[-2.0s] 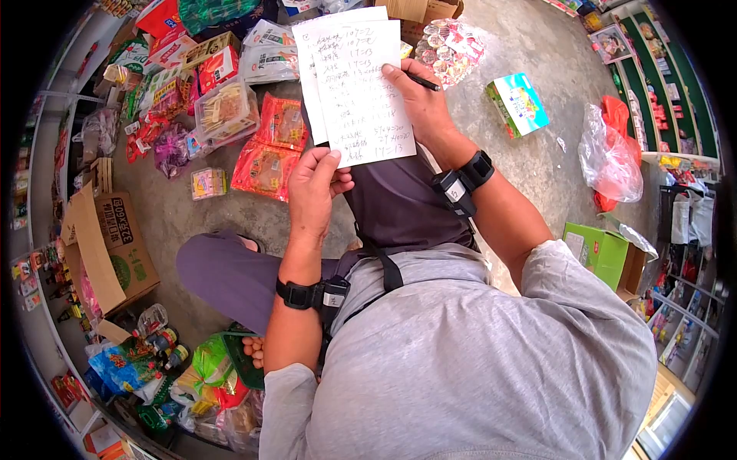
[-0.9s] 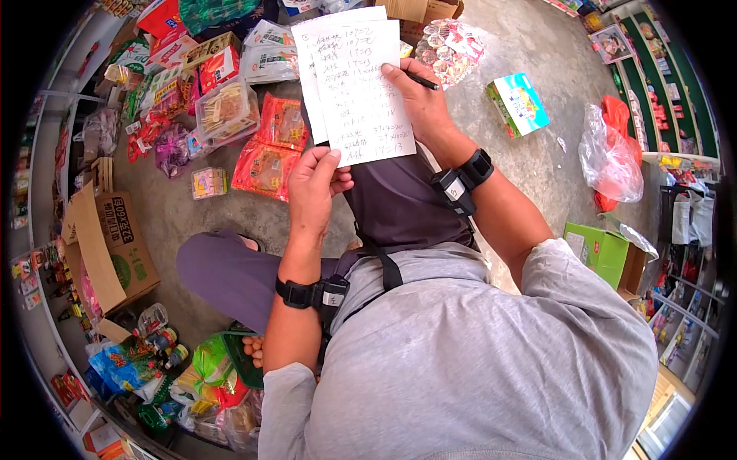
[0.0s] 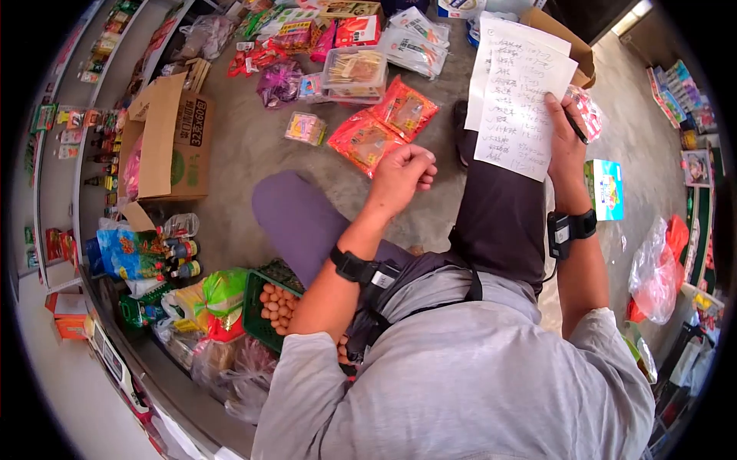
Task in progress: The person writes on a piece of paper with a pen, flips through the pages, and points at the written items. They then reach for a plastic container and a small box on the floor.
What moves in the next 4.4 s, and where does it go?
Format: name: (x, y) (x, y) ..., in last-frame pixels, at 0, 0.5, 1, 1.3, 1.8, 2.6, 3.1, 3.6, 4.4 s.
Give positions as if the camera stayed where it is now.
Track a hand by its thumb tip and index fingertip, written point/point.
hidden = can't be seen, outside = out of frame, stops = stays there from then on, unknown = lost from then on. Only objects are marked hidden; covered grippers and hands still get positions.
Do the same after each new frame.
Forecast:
handwritten paper sheets: (519, 101) (522, 78) (516, 74) (517, 75) (528, 74) (537, 76) stops
black pen: (573, 124) (573, 104) (564, 97) (565, 99) (579, 99) (585, 109) stops
left hand: (429, 154)/(432, 161) (385, 171)/(378, 170) (394, 170)/(388, 165) (398, 171)/(392, 163) (405, 178)/(397, 170) (412, 178)/(404, 170) stops
right hand: (550, 97)/(544, 99) (553, 76)/(550, 82) (547, 71)/(546, 73) (548, 72)/(547, 74) (560, 78)/(559, 80) (567, 82)/(561, 83) stops

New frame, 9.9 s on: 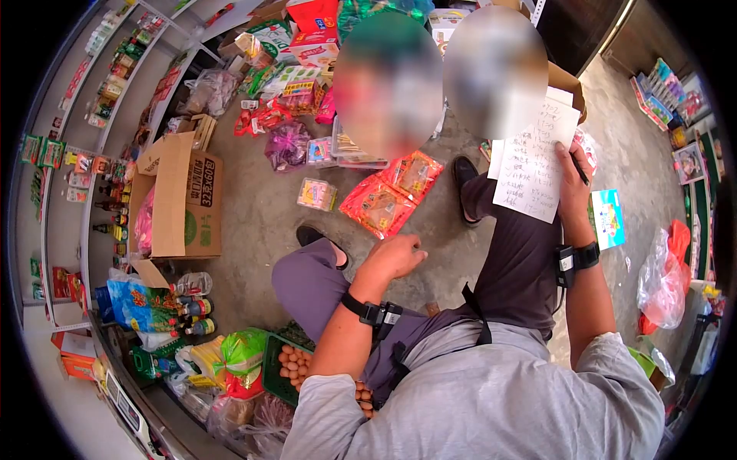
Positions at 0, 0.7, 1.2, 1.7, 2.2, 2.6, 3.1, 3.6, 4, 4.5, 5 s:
handwritten paper sheets: (532, 155) (535, 148) (537, 148) (537, 150) (537, 150) (536, 149) (535, 151) (536, 152) (517, 149) (427, 187) (425, 190)
black pen: (579, 168) (580, 170) (581, 170) (580, 170) (581, 169) (580, 169) (580, 169) (582, 171) (569, 167) (503, 182) (506, 181)
left hand: (423, 254)/(414, 245) (428, 255)/(419, 245) (426, 256)/(419, 247) (427, 255)/(419, 246) (427, 256)/(419, 247) (428, 255)/(419, 246) (427, 255)/(419, 246) (428, 257)/(418, 247) (432, 217)/(432, 214) (378, 197)/(388, 192) (372, 200)/(380, 196)
right hand: (560, 146)/(556, 149) (563, 147)/(559, 148) (564, 148)/(559, 150) (564, 148)/(560, 150) (564, 148)/(559, 149) (563, 148)/(558, 148) (563, 148)/(558, 150) (564, 149)/(558, 151) (546, 147)/(542, 149) (471, 170)/(465, 173) (478, 169)/(471, 169)

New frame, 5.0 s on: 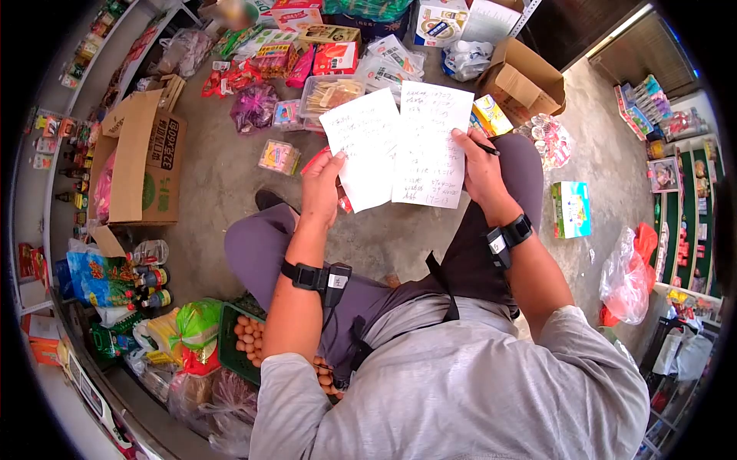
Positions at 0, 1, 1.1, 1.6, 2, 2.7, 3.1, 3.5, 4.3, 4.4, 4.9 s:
handwritten paper sheets: (398, 147) (397, 149) (397, 149) (397, 150) (397, 151) (448, 156) (505, 198) (503, 228) stops
black pen: (484, 147) (482, 148) (482, 148) (481, 149) (480, 149) (530, 161) (574, 212) (541, 194) (530, 210) (529, 208) (540, 206)
left hand: (341, 153)/(350, 151) (337, 159)/(347, 150) (338, 159)/(347, 149) (338, 158)/(349, 151) (339, 158)/(349, 151) (393, 151)/(399, 143) (490, 186)/(477, 170) (496, 212)/(480, 188) (486, 196)/(483, 197) stops
right hand: (456, 132)/(448, 132) (453, 134)/(445, 134) (453, 135)/(444, 135) (452, 135)/(445, 140) (452, 135)/(444, 139) (502, 141)/(494, 142) (563, 194)/(566, 182) (527, 184)/(512, 175) (512, 200)/(516, 193) (512, 199)/(516, 192) (524, 195)/(528, 186)

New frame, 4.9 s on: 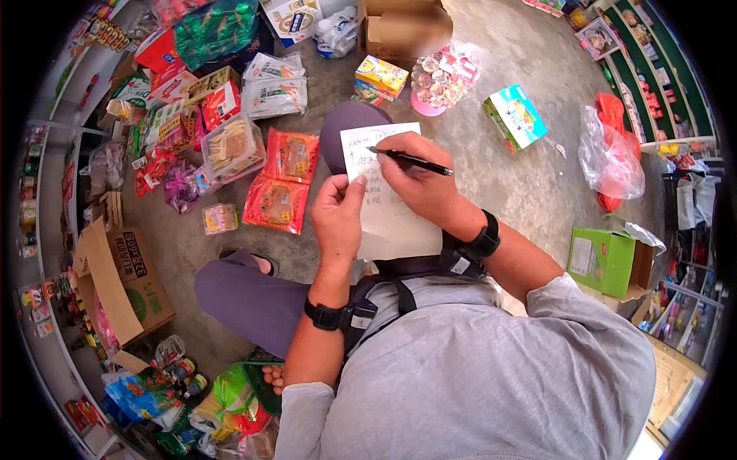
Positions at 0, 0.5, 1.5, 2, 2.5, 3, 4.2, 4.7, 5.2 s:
handwritten paper sheets: (389, 199) (369, 178) (263, 174) (273, 165) (273, 167) (276, 166) stops
black pen: (412, 160) (453, 123) (301, 139) (310, 131) stops
left hand: (361, 178)/(361, 182) (330, 175)/(333, 180) (238, 189)/(244, 184) (260, 187)/(267, 181) (262, 189)/(271, 184) (264, 189)/(274, 182) (265, 189)/(274, 181) (272, 188)/(281, 180) (281, 192)/(286, 185)
right hand: (385, 159)/(383, 148) (428, 98)/(417, 82) (273, 149)/(273, 151) (283, 139)/(283, 142) (284, 137)/(285, 143) (286, 137)/(287, 143) (286, 135)/(289, 142) (286, 133)/(289, 141) (287, 143)/(290, 147)

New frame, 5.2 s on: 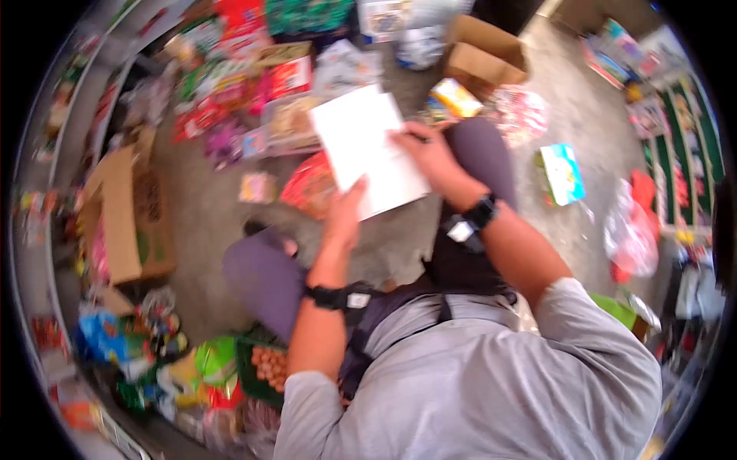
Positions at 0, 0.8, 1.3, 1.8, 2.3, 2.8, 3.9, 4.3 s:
handwritten paper sheets: (370, 151) (364, 171) (365, 174) (364, 173) (365, 172) (365, 173) (362, 169) (360, 169)
black pen: (418, 137) (406, 172) (406, 172) (406, 169) (406, 169) (406, 170) (409, 166) (416, 156)
left hand: (365, 180)/(365, 175) (358, 194)/(363, 198) (362, 197)/(365, 200) (362, 197)/(364, 198) (362, 196)/(364, 197) (361, 196)/(365, 198) (362, 196)/(364, 189) (360, 193)/(364, 187)
right hand: (391, 136)/(387, 140) (386, 176)/(381, 173) (384, 178)/(381, 176) (383, 176)/(380, 174) (383, 174)/(380, 173) (384, 174)/(380, 173) (383, 171)/(379, 170) (392, 149)/(387, 158)

